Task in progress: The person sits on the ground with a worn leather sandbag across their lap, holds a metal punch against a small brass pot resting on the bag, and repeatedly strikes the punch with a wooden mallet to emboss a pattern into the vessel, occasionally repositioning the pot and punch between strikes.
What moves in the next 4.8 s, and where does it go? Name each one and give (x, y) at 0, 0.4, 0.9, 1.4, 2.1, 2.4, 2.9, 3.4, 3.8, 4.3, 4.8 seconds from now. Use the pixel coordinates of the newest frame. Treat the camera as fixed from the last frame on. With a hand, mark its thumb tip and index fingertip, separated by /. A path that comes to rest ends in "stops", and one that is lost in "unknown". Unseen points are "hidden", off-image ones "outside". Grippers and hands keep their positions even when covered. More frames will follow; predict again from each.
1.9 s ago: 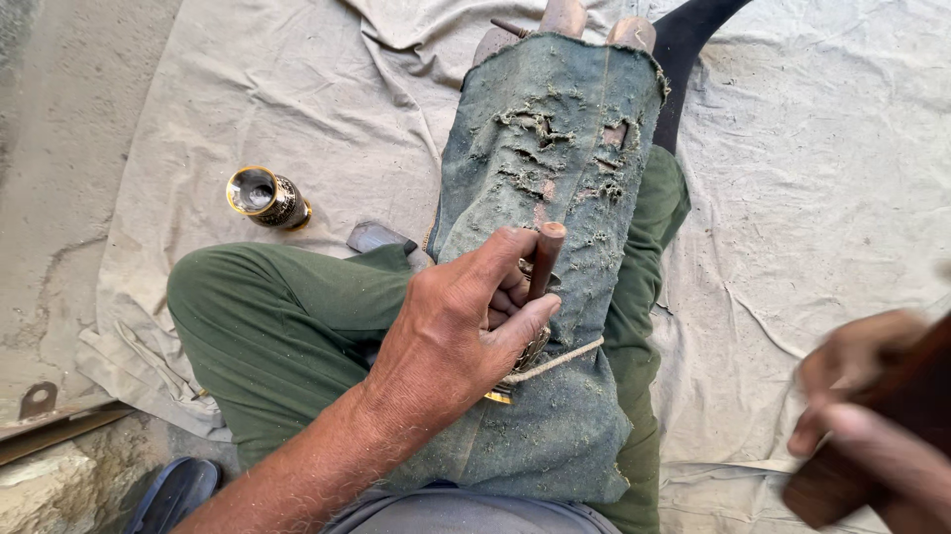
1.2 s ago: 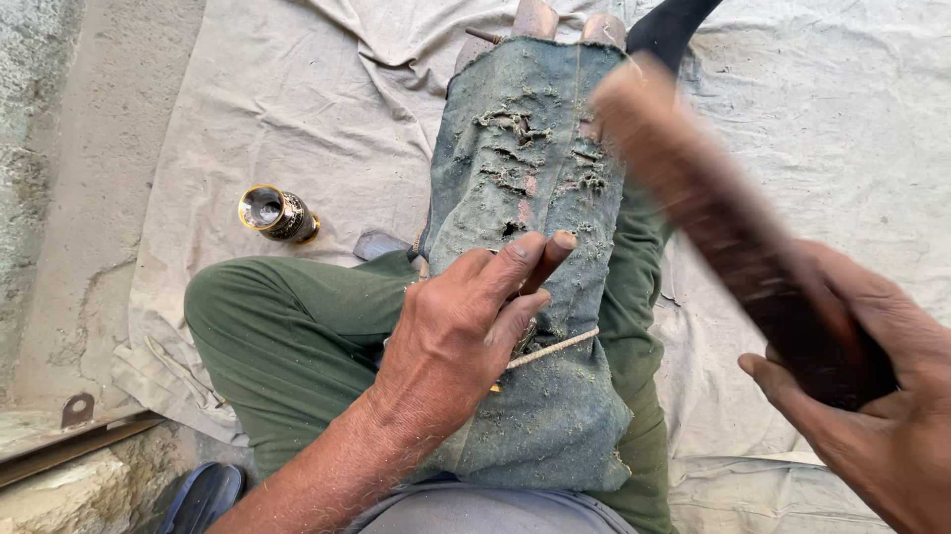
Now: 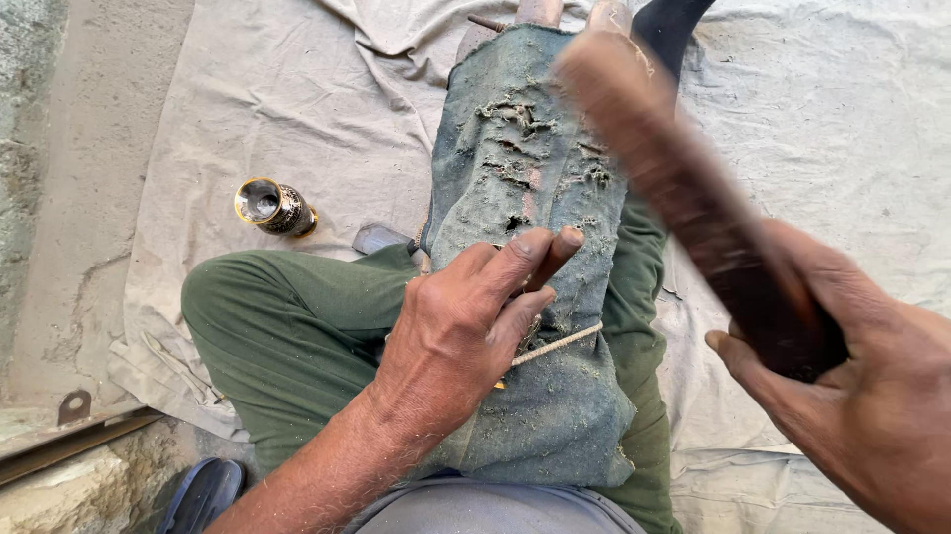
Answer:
dark wooden mallet stick: (701, 208) (710, 205) (686, 263) (719, 202) (697, 247) (848, 238) (779, 300) (820, 245) (869, 297) (928, 464) (883, 312)
brown-handled metal punch: (548, 263) (551, 265) (548, 268) (552, 268) (560, 279) (568, 278) (581, 281) (590, 290) (593, 295) (592, 281) (586, 269)
left hand: (549, 303)/(546, 235) (547, 302)/(546, 239) (548, 303)/(545, 241) (550, 305)/(546, 242) (554, 314)/(569, 242) (556, 319)/(582, 241) (563, 322)/(593, 244) (568, 330)/(602, 260) (571, 333)/(614, 265) (577, 327)/(612, 259) (577, 314)/(611, 254)
right hand: (723, 341)/(739, 234) (730, 340)/(743, 238) (732, 344)/(745, 240) (729, 340)/(759, 232) (749, 356)/(782, 275) (770, 388)/(804, 331) (772, 398)/(817, 308) (753, 379)/(801, 325) (784, 417)/(821, 361) (773, 442)/(808, 440) (766, 410)/(807, 378)

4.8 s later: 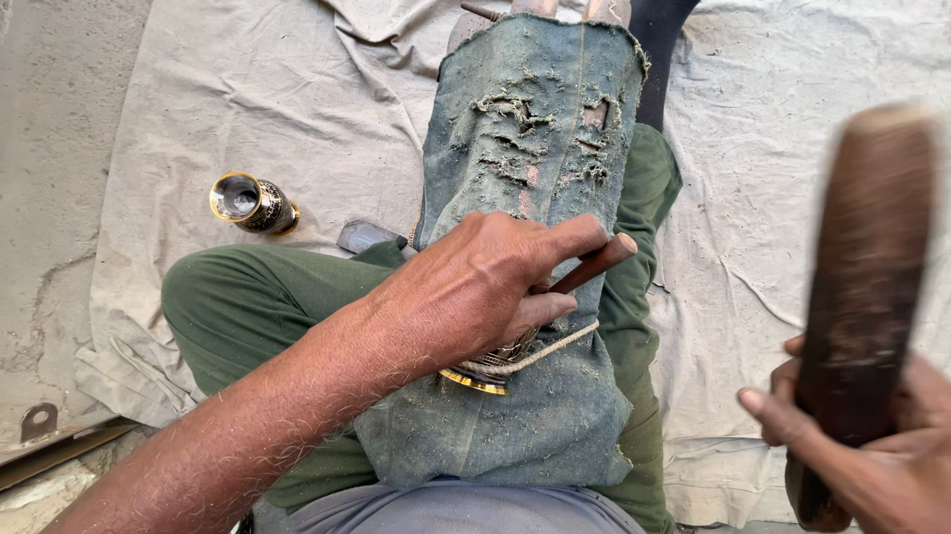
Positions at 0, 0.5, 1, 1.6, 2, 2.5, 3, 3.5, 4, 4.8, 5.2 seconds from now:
dark wooden mallet stick: (865, 304) (867, 311) (890, 332) (829, 318) (837, 327) (862, 311) (862, 293) (729, 339) (748, 302) (747, 342) (921, 343)
brown-handled metal punch: (585, 268) (595, 276) (551, 273) (577, 286) (583, 289) (553, 319) (555, 315) (565, 310) (568, 310) stops
small engraved black and brass pot: (499, 338) (497, 342) (503, 337) (507, 340) (505, 344) (502, 320) stops
left hand: (576, 314)/(612, 253) (581, 308)/(614, 262) (552, 320)/(576, 240) (563, 326)/(592, 251) (572, 329)/(612, 262) (550, 352)/(572, 290) (546, 349)/(563, 285) (546, 347)/(573, 281) (552, 349)/(577, 277) (558, 346)/(581, 280) (559, 345)/(579, 278)
right hand: (754, 401)/(792, 369) (747, 425)/(782, 402) (780, 393)/(818, 354) (804, 404)/(833, 378) (815, 411)/(846, 398) (768, 404)/(815, 344) (741, 421)/(784, 387) (735, 416)/(766, 321) (725, 398)/(763, 298) (771, 419)/(792, 355) (771, 398)/(807, 360)

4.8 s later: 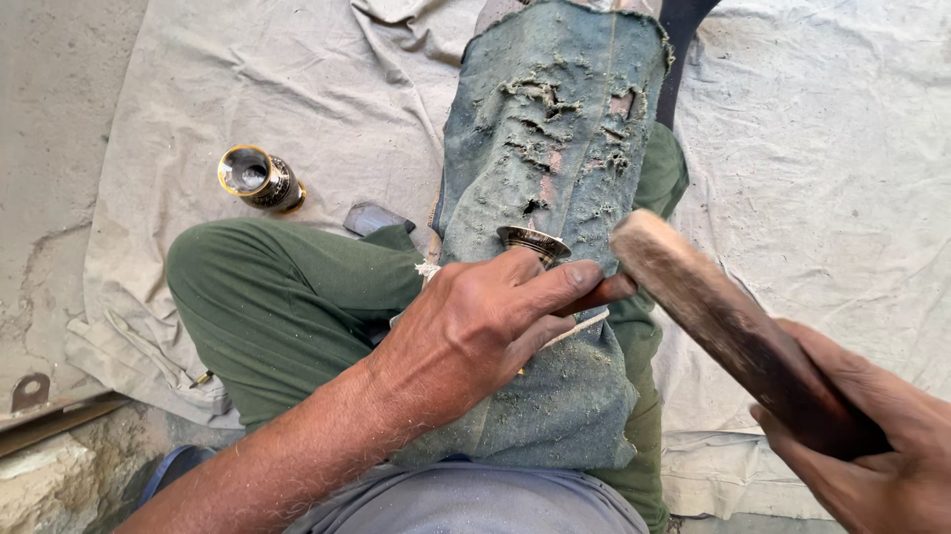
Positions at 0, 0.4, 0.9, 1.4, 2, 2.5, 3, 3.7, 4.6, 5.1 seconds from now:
dark wooden mallet stick: (746, 338) (913, 343) (778, 344) (909, 346) (914, 261) (740, 308) (778, 276) (786, 318) (832, 256) (801, 258)
brown-handled metal punch: (590, 297) (589, 295) (592, 306) (584, 310) (578, 293) (585, 305) (593, 303) (594, 310) (551, 273) (555, 266)
left hand: (571, 333)/(600, 268) (573, 332)/(598, 266) (576, 331)/(600, 276) (571, 342)/(605, 286) (560, 334)/(589, 262) (574, 340)/(602, 268) (579, 340)/(606, 275) (578, 344)/(612, 285) (565, 305)/(549, 229) (564, 300)/(544, 234)
right hand: (766, 413)/(789, 353) (767, 393)/(803, 357) (780, 413)/(821, 368) (780, 422)/(831, 363) (776, 401)/(805, 363) (757, 383)/(789, 298) (761, 379)/(794, 280) (771, 374)/(818, 314) (872, 330)/(882, 237) (791, 288)/(797, 196)

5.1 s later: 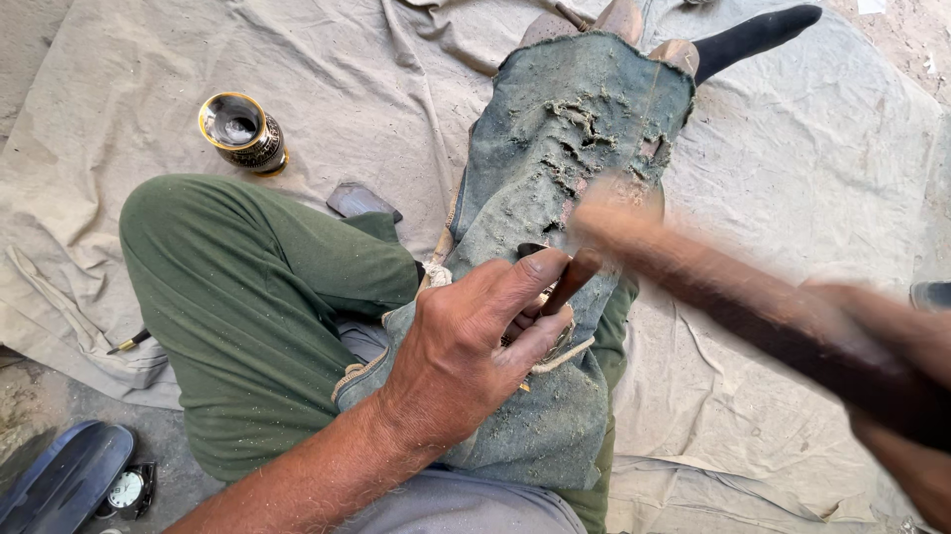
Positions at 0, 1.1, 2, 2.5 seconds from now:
dark wooden mallet stick: (765, 314) (830, 287) (885, 428) (798, 297)
left hand: (565, 321)/(561, 254) (565, 327)/(576, 254) (565, 316)/(579, 239) (574, 323)/(593, 241)
right hand: (752, 340)/(770, 260) (811, 356)/(802, 358) (775, 405)/(819, 347) (786, 395)/(821, 307)

